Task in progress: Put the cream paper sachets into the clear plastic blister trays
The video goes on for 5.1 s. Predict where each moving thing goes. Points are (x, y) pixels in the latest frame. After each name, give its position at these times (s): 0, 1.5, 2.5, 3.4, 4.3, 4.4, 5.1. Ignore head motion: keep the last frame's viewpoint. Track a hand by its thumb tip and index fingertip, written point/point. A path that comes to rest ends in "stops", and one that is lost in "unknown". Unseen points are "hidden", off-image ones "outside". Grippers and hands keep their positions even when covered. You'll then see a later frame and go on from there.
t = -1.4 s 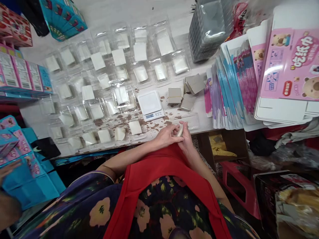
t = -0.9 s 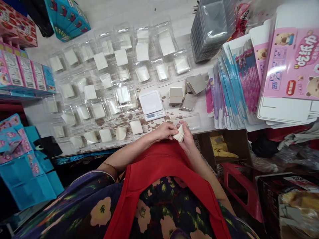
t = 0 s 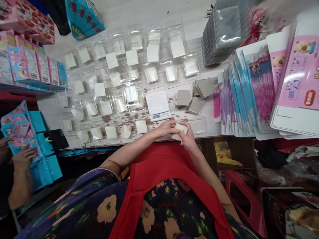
small bundle of cream paper sachets: (176, 135) (157, 102) (158, 104) hidden (193, 124) stops
thin stack of cream paper sachets: (181, 129) (177, 141) (181, 140) (197, 148) (206, 141) (207, 142) (200, 143)
left hand: (179, 131)/(179, 128) (145, 103)/(147, 102) (156, 102)/(157, 98) (196, 128)/(195, 129) (200, 141)/(200, 142) (202, 139)/(200, 139) (190, 125)/(189, 126)
right hand: (178, 133)/(181, 124) (173, 138)/(175, 130) (177, 136)/(179, 130) (197, 144)/(199, 138) (207, 137)/(209, 131) (210, 137)/(210, 130) (199, 138)/(204, 133)

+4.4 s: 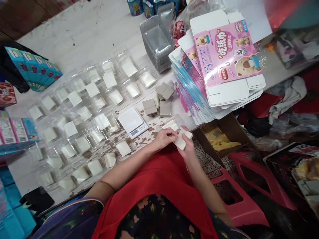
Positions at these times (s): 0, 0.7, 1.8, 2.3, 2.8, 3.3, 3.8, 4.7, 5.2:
thin stack of cream paper sachets: (183, 139) (182, 141) (174, 144) (133, 125) (133, 121) (130, 117) stops
grey cardboard square: hidden hidden (175, 149) (164, 143) (166, 143) (163, 145) (199, 165) (215, 154) (223, 154)
left hand: (177, 138)/(177, 139) (167, 129)/(168, 129) (171, 145)/(172, 147) (131, 122)/(132, 122) (129, 118)/(129, 112) (158, 147)/(155, 151) (171, 160)/(171, 156) (175, 98)/(165, 81) unknown
right hand: (182, 133)/(183, 127) (178, 137)/(182, 131) (172, 147)/(167, 127) (161, 132)/(157, 130) (165, 135)/(161, 131) (161, 141)/(162, 135) (195, 164)/(200, 166) (214, 158)/(219, 160) (227, 154)/(222, 153)

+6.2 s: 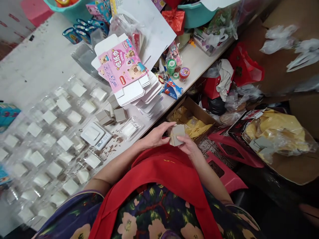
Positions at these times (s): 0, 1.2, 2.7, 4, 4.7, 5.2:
thick stack of cream paper sachets: (179, 132) (205, 146) (180, 141) (187, 133) stops
left hand: (169, 138)/(175, 122) (194, 122)/(201, 115) (181, 147)/(190, 130) (181, 132)/(183, 125) (176, 127)/(178, 126) (183, 130)/(178, 126)
right hand: (177, 137)/(175, 129) (204, 146)/(206, 142) (181, 135)/(178, 127) (184, 130)/(187, 121) (185, 130)/(188, 122) (187, 130)/(187, 121)

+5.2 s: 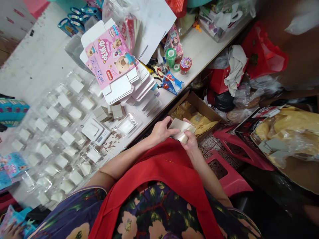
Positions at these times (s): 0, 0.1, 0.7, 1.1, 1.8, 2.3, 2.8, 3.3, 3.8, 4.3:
thick stack of cream paper sachets: (183, 131) (184, 132) (195, 136) (203, 135) (190, 128) (145, 133) (106, 142) (100, 146) (102, 147) (105, 141)
grey cardboard square: (175, 125) (174, 125) (172, 119) hidden hidden hidden hidden hidden hidden hidden
few cream paper sachets: hidden hidden hidden hidden hidden hidden hidden hidden (93, 150) (89, 131)
left hand: (179, 130)/(173, 126) (178, 128)/(173, 127) (174, 119)/(172, 117) unknown
right hand: (184, 131)/(186, 120) (186, 130)/(185, 119) (206, 136)/(192, 122) (211, 134)/(199, 121) (186, 128)/(190, 118) (138, 135)/(145, 122) (101, 145)/(108, 131) (94, 149)/(99, 137) (98, 146)/(102, 138) (102, 140)/(104, 132)

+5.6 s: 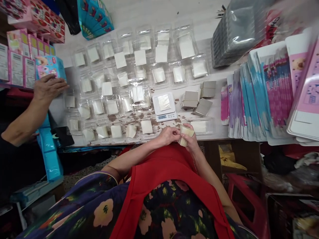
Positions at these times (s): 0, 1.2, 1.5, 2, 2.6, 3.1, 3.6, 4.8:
thick stack of cream paper sachets: (186, 135) (188, 134) (188, 134) (185, 133) (190, 139) stops
left hand: (181, 137)/(179, 138) (163, 108)/(164, 108) (163, 108)/(164, 109) (173, 122)/(173, 122) (189, 149)/(186, 140) (162, 108)/(163, 108) (162, 107)/(163, 109) (184, 148)/(186, 148)
right hand: (181, 134)/(185, 125) (192, 132)/(188, 124) (192, 131)/(188, 123) (190, 132)/(186, 123) (194, 138)/(187, 125) (199, 139)/(190, 127) (199, 138)/(191, 127) (192, 137)/(184, 128)

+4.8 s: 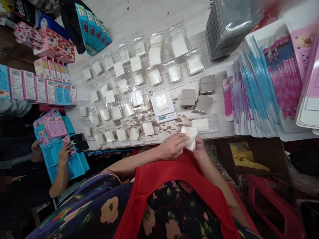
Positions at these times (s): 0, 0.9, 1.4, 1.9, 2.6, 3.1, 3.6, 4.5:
thick stack of cream paper sachets: (189, 137) (192, 138) (197, 136) (207, 136) (220, 136) (222, 134) (223, 133) (211, 132)
clear plastic blister tray: hidden hidden hidden hidden outside outside (241, 0) (175, 78)
left hand: (184, 148)/(186, 148) (193, 153)/(189, 140) (195, 145)/(198, 136) (208, 142)/(207, 136) unknown
right hand: (191, 137)/(183, 127) (196, 138)/(190, 130) (203, 137)/(193, 124) (206, 132)/(203, 118) (227, 135)/(218, 121) (229, 133)/(219, 120) (230, 132)/(221, 119) (216, 130)/(208, 120)

